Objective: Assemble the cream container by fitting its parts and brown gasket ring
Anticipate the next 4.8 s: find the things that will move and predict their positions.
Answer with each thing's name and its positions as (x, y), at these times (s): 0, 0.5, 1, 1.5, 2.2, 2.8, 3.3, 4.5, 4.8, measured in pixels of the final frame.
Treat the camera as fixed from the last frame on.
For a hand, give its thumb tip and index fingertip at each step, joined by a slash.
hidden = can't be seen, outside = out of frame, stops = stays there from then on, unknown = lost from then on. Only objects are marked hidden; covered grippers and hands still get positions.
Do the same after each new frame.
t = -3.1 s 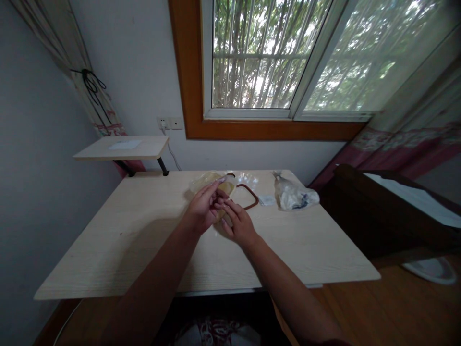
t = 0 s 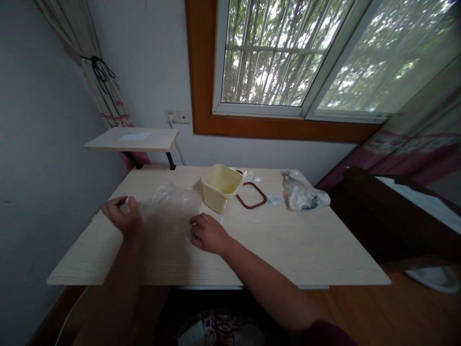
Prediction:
large clear plastic bag: (167, 210) (177, 217) (170, 220) (171, 231) (174, 236) (167, 227) (172, 223) (164, 226) (167, 229)
right hand: (191, 238)/(193, 234) (198, 243)/(197, 238) (202, 252)/(206, 247) (201, 233)/(196, 221) (197, 248)/(193, 234) (198, 245)/(197, 230) (199, 242)/(201, 224) (200, 240)/(201, 226) (200, 240)/(199, 230)

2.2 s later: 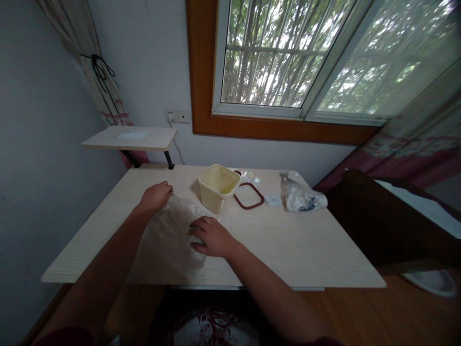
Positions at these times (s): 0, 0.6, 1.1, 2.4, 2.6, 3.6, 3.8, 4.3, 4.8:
large clear plastic bag: (170, 235) (163, 226) (168, 222) (161, 226) (163, 228) (166, 225) (168, 226) (169, 222) (150, 223)
left hand: (173, 193)/(173, 195) (149, 172)/(148, 167) (149, 202)/(144, 201) (147, 189)/(148, 184) (180, 204)/(183, 194) (156, 200)/(155, 200) (146, 212)/(138, 210) (144, 213)/(144, 196) (134, 197)/(139, 188)
right hand: (192, 248)/(189, 234) (194, 245)/(193, 230) (195, 241)/(197, 224) (196, 239)/(197, 225) (195, 240)/(195, 229) (199, 238)/(200, 238) (199, 236)/(198, 236) (196, 239)/(191, 233) (199, 232)/(193, 228)

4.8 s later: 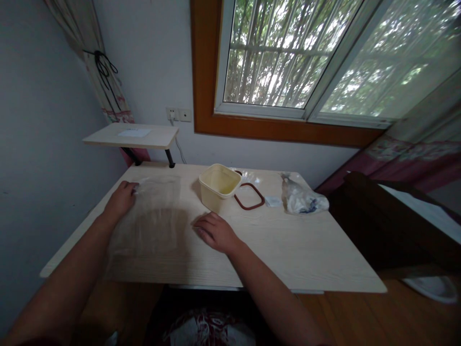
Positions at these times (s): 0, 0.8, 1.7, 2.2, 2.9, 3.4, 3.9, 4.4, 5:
large clear plastic bag: (149, 221) (140, 217) stops
small white packet: (273, 202) (273, 202) (272, 201) (270, 202) (210, 226) (199, 220) (152, 185) (151, 199) (149, 197)
left hand: (134, 194)/(139, 186) (185, 210)/(181, 198) (185, 215)/(186, 203) (185, 215)/(189, 209) (196, 229)/(202, 219) (190, 221)/(194, 218) (147, 189)/(149, 186) (142, 207)/(150, 198) (182, 217)/(182, 205)
right hand: (198, 232)/(193, 227) (228, 218)/(224, 218) (271, 208)/(267, 205) (276, 206)/(271, 205) (224, 233)/(216, 230) (217, 235)/(206, 229) (221, 231)/(212, 229) (253, 211)/(246, 207) (285, 203)/(291, 194)

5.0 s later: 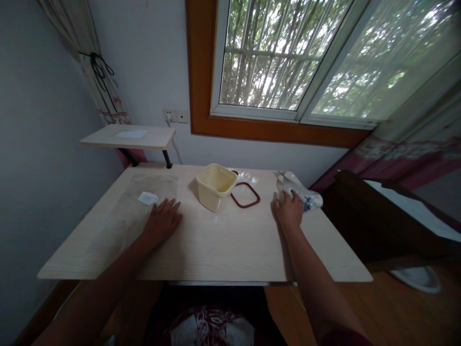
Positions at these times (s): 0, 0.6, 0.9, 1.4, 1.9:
cream plastic container: (215, 187) (215, 187) (215, 187) (206, 180) (196, 174)
plastic bag of parts: (298, 193) (296, 198) (296, 198) (293, 198) (269, 194)
left hand: (180, 216)/(180, 204) (175, 219)/(177, 205) (193, 199)/(192, 182) (204, 186)/(205, 182) (199, 192)/(202, 188)
right hand: (279, 201)/(285, 192) (283, 202)/(291, 192) (280, 202)/(289, 191) (282, 202)/(285, 194) (267, 202)/(264, 194)

